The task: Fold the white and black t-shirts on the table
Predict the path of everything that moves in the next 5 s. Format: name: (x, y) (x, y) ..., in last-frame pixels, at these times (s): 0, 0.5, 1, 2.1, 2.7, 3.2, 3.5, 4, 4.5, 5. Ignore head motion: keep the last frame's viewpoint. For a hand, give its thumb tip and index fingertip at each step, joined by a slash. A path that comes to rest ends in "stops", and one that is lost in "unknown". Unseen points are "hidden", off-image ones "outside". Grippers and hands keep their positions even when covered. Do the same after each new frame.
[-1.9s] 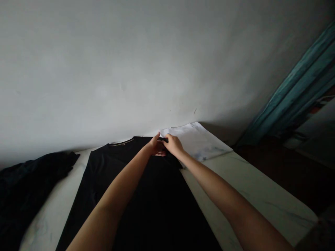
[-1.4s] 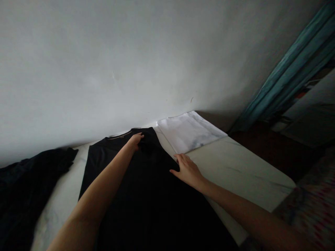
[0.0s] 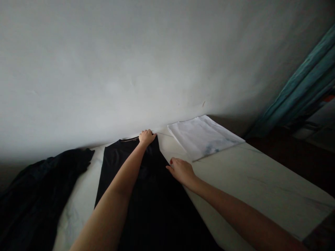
black t-shirt: (144, 195) (142, 185) (141, 183) (142, 188) (145, 192) (144, 211) (144, 225) (148, 235) (145, 235) (141, 231)
left hand: (156, 135)/(152, 135) (157, 130)/(153, 132) (154, 133)/(152, 131) (141, 142)/(139, 143) (134, 157)/(133, 153) (153, 174)/(156, 170) (170, 189)/(180, 187) (167, 186)/(173, 188) stops
right hand: (167, 168)/(170, 167) (169, 162)/(170, 165) (161, 167)/(159, 155) (158, 159)/(157, 151) (152, 141)/(152, 135) (165, 165)/(163, 162) (187, 206)/(185, 192) (197, 231)/(194, 215) outside outside

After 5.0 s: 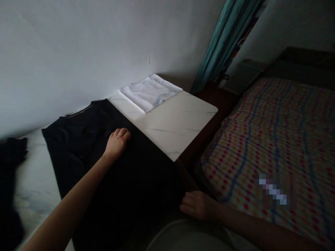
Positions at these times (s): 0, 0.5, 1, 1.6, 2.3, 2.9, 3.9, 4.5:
black t-shirt: (109, 171) (110, 172) (115, 168) (113, 161) (108, 155) (109, 154) (110, 153) (107, 151)
left hand: (127, 138)/(131, 139) (124, 141)/(129, 141) (104, 146)/(108, 139) (81, 150)/(82, 143) (93, 123)/(92, 124) (87, 135)/(82, 131) (81, 130)/(79, 126) (83, 132)/(78, 125)
right hand: (186, 208)/(182, 211) (171, 176)/(169, 166) (193, 188)/(190, 190) (104, 131)/(99, 127) (89, 123)/(88, 123) (96, 106)/(94, 107) (99, 106)/(96, 105) unknown

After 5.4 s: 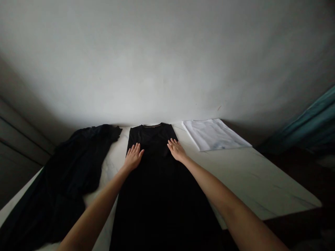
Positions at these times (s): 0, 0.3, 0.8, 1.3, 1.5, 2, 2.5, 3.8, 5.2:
black t-shirt: (157, 180) (158, 184) (157, 185) (155, 180) (155, 173) stops
left hand: (143, 153)/(142, 145) (146, 173)/(143, 161) (154, 242)/(154, 209) (148, 156)/(152, 154) (150, 145)/(145, 140) (150, 141)/(147, 142) (148, 142)/(146, 141) (164, 134)/(166, 134) (151, 145)/(152, 139)
right hand: (167, 145)/(168, 141) (168, 164)/(171, 153) (180, 211)/(181, 186) (158, 150)/(157, 150) (163, 140)/(160, 139) (166, 144)/(166, 139) (165, 145)/(166, 139) (165, 145)/(161, 141) (154, 147)/(156, 139)

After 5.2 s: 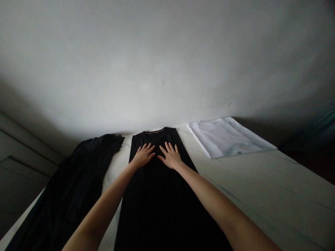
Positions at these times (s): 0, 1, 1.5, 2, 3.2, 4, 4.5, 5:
black t-shirt: (162, 185) (160, 176) (159, 173) (160, 180) (163, 203) (162, 198) (163, 201) (164, 197)
left hand: (154, 154)/(156, 146) (132, 149)/(131, 142) (133, 149)/(134, 142) (136, 147)/(135, 141) outside/(164, 238) outside outside (128, 224)/(131, 230)
right hand: (157, 156)/(160, 146) (133, 149)/(133, 143) (131, 141)/(133, 135) (171, 141)/(173, 136) (186, 244)/(173, 213) outside outside (212, 213)/(206, 215)

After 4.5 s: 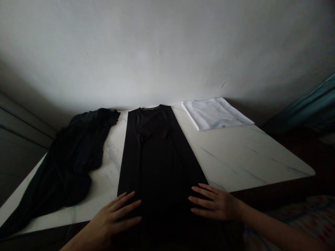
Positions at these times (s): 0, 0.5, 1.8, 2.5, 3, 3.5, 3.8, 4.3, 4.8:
black t-shirt: (156, 159) (157, 157) (156, 151) (155, 152) (152, 132) (151, 137) stops
left hand: (122, 225)/(140, 220) (128, 174)/(130, 180) (133, 164)/(130, 160) (131, 163)/(131, 161) (124, 103)/(123, 100) (129, 112)/(126, 109) (128, 111)/(126, 109) (131, 113)/(128, 110) (129, 113)/(130, 112)
right hand: (205, 210)/(193, 216) (194, 165)/(189, 167) (191, 157)/(194, 155) (188, 152)/(188, 151) (168, 103)/(167, 103) (166, 107)/(165, 105) (167, 105)/(165, 104) (164, 108)/(165, 104) (167, 108)/(164, 107)

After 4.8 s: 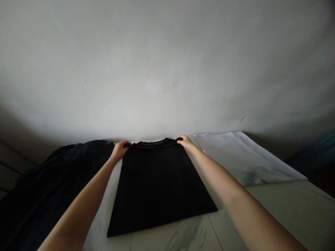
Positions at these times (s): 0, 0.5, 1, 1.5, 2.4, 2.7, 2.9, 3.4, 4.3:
black t-shirt: (158, 181) (158, 182) (157, 181) (159, 175) (158, 178) (159, 180) (164, 198) (164, 202) (163, 204)
left hand: (129, 147)/(131, 146) (133, 144)/(134, 140) (149, 153)/(151, 146) (150, 154)/(150, 146) (120, 210)/(117, 194) (121, 215)/(117, 202) outside/(122, 222) (121, 229)/(119, 215) outside
right hand: (177, 142)/(174, 141) (176, 139)/(177, 137) (167, 149)/(167, 141) (167, 148)/(172, 141) (198, 197)/(199, 181) (202, 200)/(202, 189) (218, 223)/(216, 209) (142, 173)/(138, 173) (126, 155)/(129, 152)

